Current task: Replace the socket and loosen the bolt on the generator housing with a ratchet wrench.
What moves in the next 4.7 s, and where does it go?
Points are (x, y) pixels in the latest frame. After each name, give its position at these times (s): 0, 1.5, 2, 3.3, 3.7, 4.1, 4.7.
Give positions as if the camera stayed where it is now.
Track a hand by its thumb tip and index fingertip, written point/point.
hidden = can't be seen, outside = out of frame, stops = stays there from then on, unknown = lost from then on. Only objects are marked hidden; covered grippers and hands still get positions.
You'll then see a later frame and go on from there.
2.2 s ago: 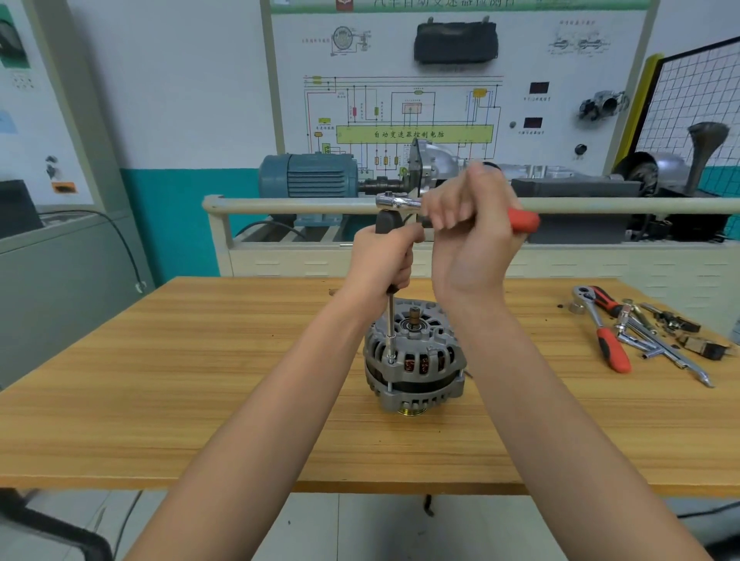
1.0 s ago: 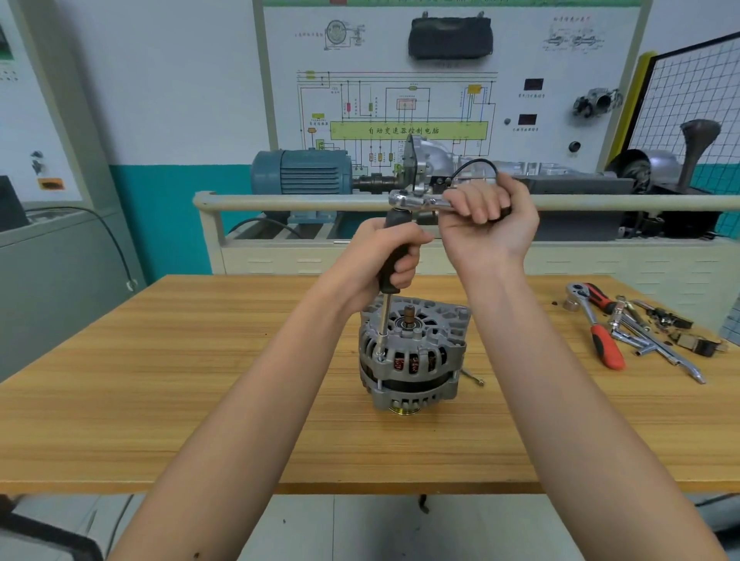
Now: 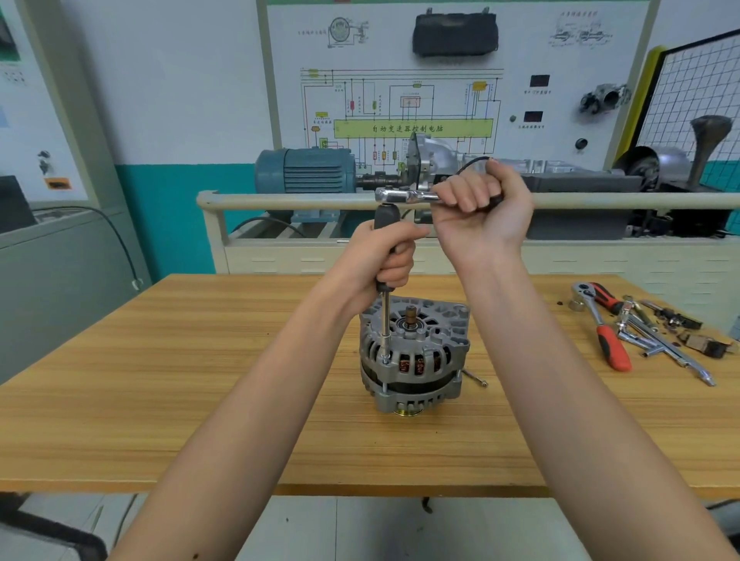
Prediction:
left hand: (424, 233)/(393, 248) (424, 246)/(396, 260) (417, 232)/(402, 237) (429, 243)/(402, 254) (418, 223)/(411, 223) (430, 239)/(400, 253) (422, 236)/(405, 241)
right hand: (476, 163)/(498, 196) (473, 154)/(500, 193) (439, 168)/(445, 209) (491, 175)/(510, 209) (425, 165)/(419, 201) (477, 158)/(502, 192) (455, 151)/(467, 193)

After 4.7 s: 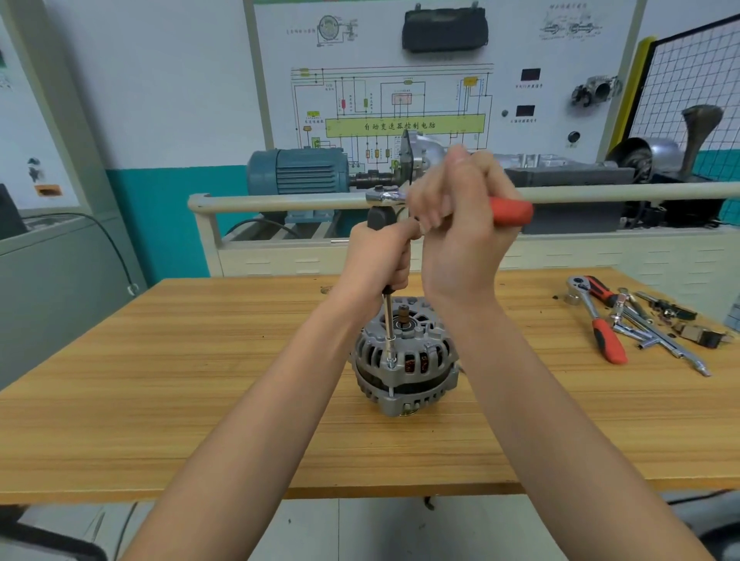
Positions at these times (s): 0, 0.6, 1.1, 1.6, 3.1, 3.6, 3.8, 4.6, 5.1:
left hand: (412, 235)/(394, 240) (423, 231)/(401, 250) (426, 240)/(397, 250) (418, 237)/(393, 244) (430, 241)/(400, 255) (406, 231)/(391, 237) (411, 242)/(384, 245) (404, 241)/(379, 245) (399, 238)/(371, 252)
right hand: (438, 149)/(451, 191) (481, 151)/(492, 194) (482, 146)/(496, 193) (472, 152)/(477, 194) (465, 155)/(493, 187) (428, 159)/(431, 200) (464, 146)/(484, 185) (450, 146)/(459, 198) (452, 152)/(462, 191)

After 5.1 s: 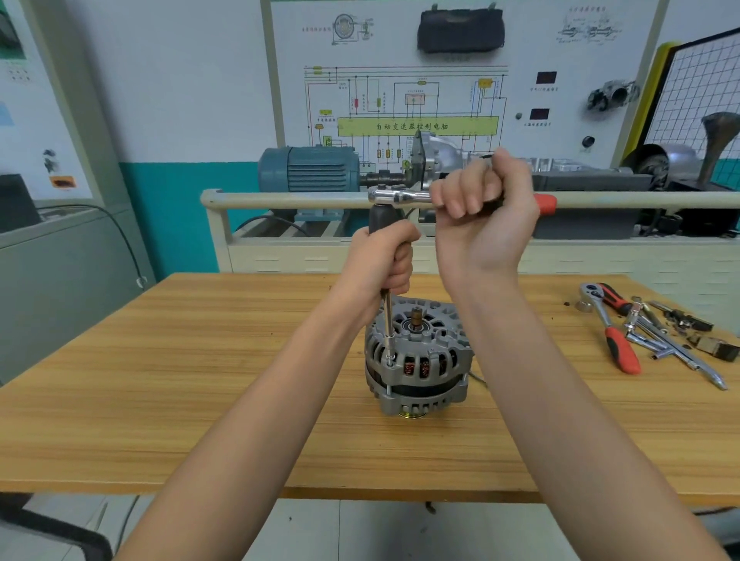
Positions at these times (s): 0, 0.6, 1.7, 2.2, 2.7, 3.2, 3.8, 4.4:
left hand: (416, 239)/(389, 253) (434, 244)/(399, 261) (414, 236)/(392, 242) (439, 237)/(402, 255) (422, 238)/(400, 241) (417, 235)/(386, 248) (434, 237)/(404, 254) (420, 241)/(395, 244)
right hand: (476, 154)/(487, 194) (470, 154)/(498, 187) (470, 154)/(475, 198) (485, 162)/(503, 192) (465, 158)/(469, 203) (477, 158)/(488, 197) (480, 154)/(505, 187) (463, 143)/(474, 197)

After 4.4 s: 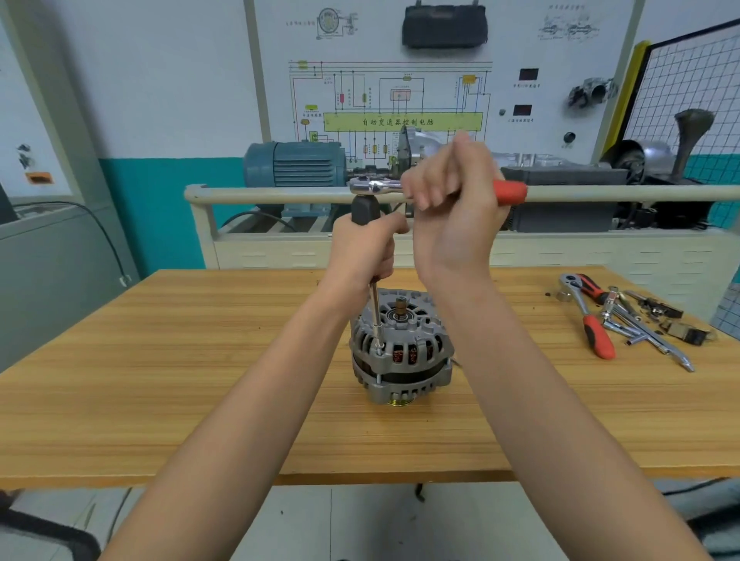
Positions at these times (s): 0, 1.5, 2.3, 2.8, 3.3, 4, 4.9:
red-handled ratchet wrench with black socket driver: (385, 185) (372, 188) (367, 187) (370, 186) (369, 182) (373, 185) (387, 185)
left hand: (402, 231)/(377, 234) (388, 218)/(366, 229) (383, 221)/(369, 226) (386, 224)/(357, 237) (389, 228)/(362, 237) (395, 232)/(370, 238) (405, 237)/(381, 243)
right hand: (440, 135)/(449, 186) (411, 152)/(415, 191) (395, 152)/(399, 195) (436, 152)/(449, 189) (434, 141)/(455, 177) (416, 139)/(426, 185) (459, 142)/(480, 183)

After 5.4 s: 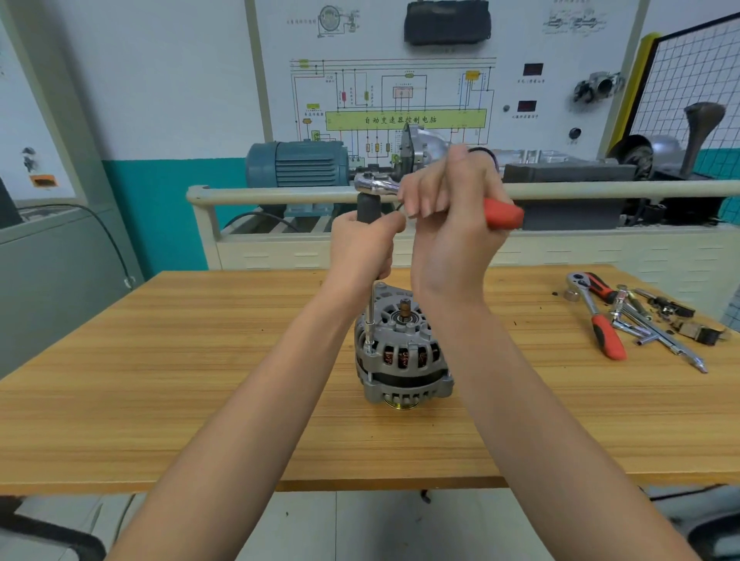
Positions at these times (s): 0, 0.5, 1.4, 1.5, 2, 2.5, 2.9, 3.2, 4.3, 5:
left hand: (399, 226)/(375, 232) (405, 239)/(365, 251) (417, 224)/(385, 244) (403, 222)/(378, 239) (404, 234)/(377, 237) (399, 230)/(381, 236) (412, 239)/(378, 253) (404, 239)/(380, 245) (405, 239)/(375, 249) (406, 240)/(384, 249)
right hand: (437, 152)/(444, 195) (443, 134)/(471, 170) (461, 147)/(485, 180) (460, 149)/(480, 187) (456, 135)/(474, 181) (444, 142)/(453, 189) (456, 139)/(482, 175) (456, 139)/(465, 181) (476, 128)/(482, 166) (363, 342)/(372, 337)

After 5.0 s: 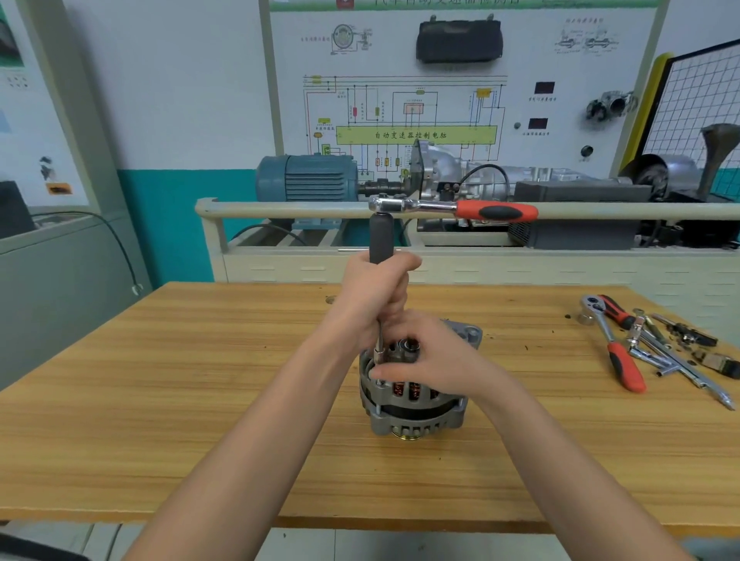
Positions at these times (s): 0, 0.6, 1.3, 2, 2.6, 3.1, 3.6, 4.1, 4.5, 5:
red-handled ratchet wrench with black socket driver: (407, 206) (388, 188) (370, 182) (400, 199) (399, 204) (395, 213) (413, 204) (396, 208) (405, 203) (389, 209)
left hand: (416, 265)/(393, 275) (393, 249)/(366, 258) (387, 240)/(360, 257) (408, 257)/(391, 266) (414, 268)/(375, 286) (410, 272)/(379, 288) (438, 243)/(402, 264) (410, 239)/(390, 249) (422, 254)/(396, 260) (400, 245)/(381, 252)
right hand: (368, 371)/(378, 364) (357, 367)/(360, 367) (364, 366)/(365, 342) (400, 309)/(393, 305) (504, 182)/(475, 179) (482, 172)/(488, 250) (487, 174)/(515, 201) (439, 180)/(422, 247) (483, 173)/(511, 197) (446, 179)/(443, 241)

